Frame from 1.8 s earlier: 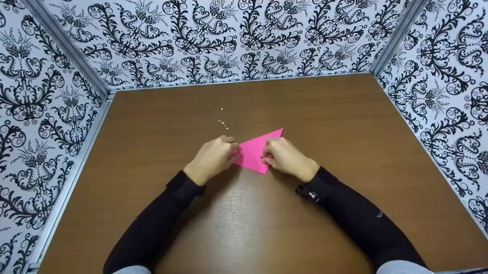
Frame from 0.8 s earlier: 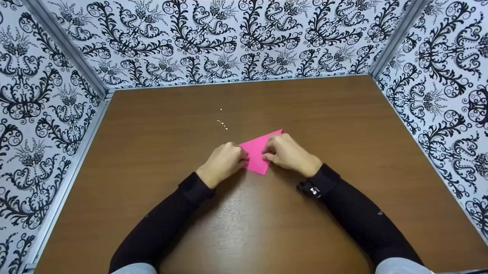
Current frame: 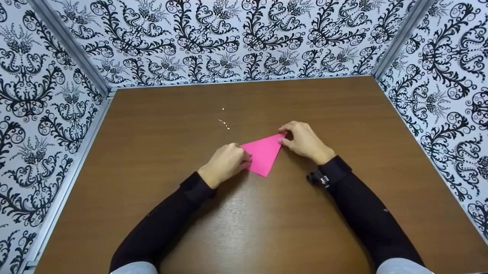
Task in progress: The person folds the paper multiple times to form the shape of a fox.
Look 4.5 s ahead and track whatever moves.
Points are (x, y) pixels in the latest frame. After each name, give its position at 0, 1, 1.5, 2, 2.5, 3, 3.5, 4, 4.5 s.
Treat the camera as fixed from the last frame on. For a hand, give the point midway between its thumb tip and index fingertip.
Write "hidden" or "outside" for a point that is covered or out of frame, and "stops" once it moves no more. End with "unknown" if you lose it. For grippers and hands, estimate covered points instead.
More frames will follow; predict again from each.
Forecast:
pink folded paper: (258, 154) (258, 154) (259, 155) (258, 154) (256, 150) (256, 133) (256, 129) (257, 131) (259, 137)
left hand: (251, 167) (252, 166) (248, 167) (250, 166) (249, 138) (248, 124) (248, 125) (251, 127) (255, 132)
right hand: (280, 137) (278, 138) (277, 142) (276, 142) (276, 138) (278, 129) (279, 127) (277, 125) (268, 129)

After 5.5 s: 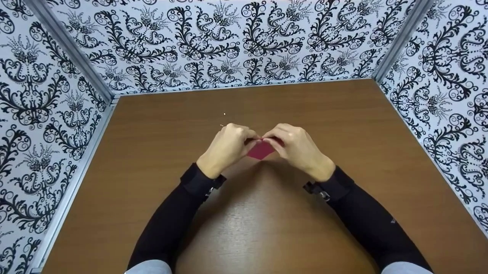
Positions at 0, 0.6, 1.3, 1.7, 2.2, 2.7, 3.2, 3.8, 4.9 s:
pink folded paper: (261, 148) (257, 150) (250, 145) (247, 142) (245, 139) (244, 139) (244, 137) (251, 142) (258, 148)
left hand: (262, 142) (258, 143) (248, 138) (244, 136) (241, 134) (241, 134) (239, 133) (248, 137) (260, 141)
right hand: (266, 142) (265, 143) (272, 136) (277, 131) (284, 126) (286, 125) (292, 119) (270, 131) (266, 142)

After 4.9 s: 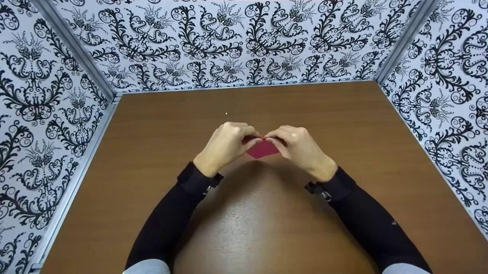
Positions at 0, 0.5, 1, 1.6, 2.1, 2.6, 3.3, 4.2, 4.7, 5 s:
pink folded paper: (260, 148) (260, 148) (260, 144) (264, 138) (268, 135) (272, 132) (271, 135) (263, 159) stops
left hand: (261, 140) (263, 141) (257, 138) (247, 132) (239, 127) (230, 122) (237, 122) (251, 149) stops
right hand: (268, 141) (267, 142) (272, 138) (278, 132) (282, 129) (287, 126) (285, 128) (271, 146) stops

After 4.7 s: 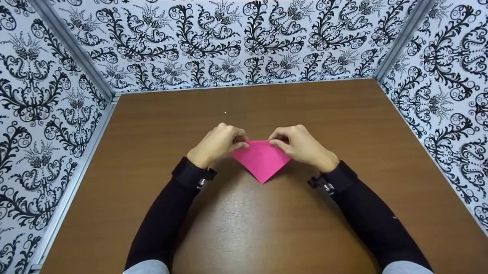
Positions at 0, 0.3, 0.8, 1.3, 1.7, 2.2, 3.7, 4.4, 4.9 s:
left hand: (250, 148) (248, 150) (246, 151) (246, 151) (246, 149) (253, 153) (250, 163) stops
right hand: (270, 145) (271, 145) (271, 155) (271, 162) (272, 161) (272, 161) (265, 178) stops

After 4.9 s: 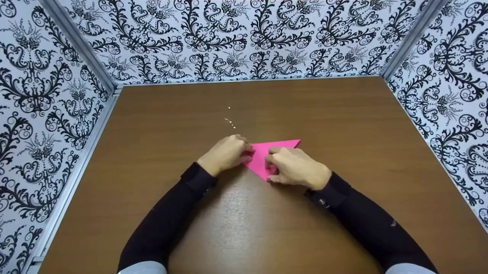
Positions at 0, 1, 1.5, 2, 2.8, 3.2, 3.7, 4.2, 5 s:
right hand: (270, 177) (270, 176) (271, 172) (267, 168) (264, 167) (265, 161) (265, 155) (265, 150) (264, 147)

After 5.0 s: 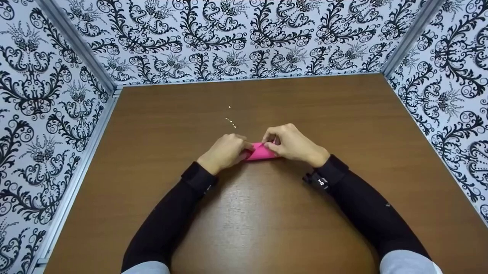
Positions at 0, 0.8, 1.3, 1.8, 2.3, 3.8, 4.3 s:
right hand: (265, 147) (263, 143) (264, 149) (265, 149) (266, 162) (261, 148) (261, 146)

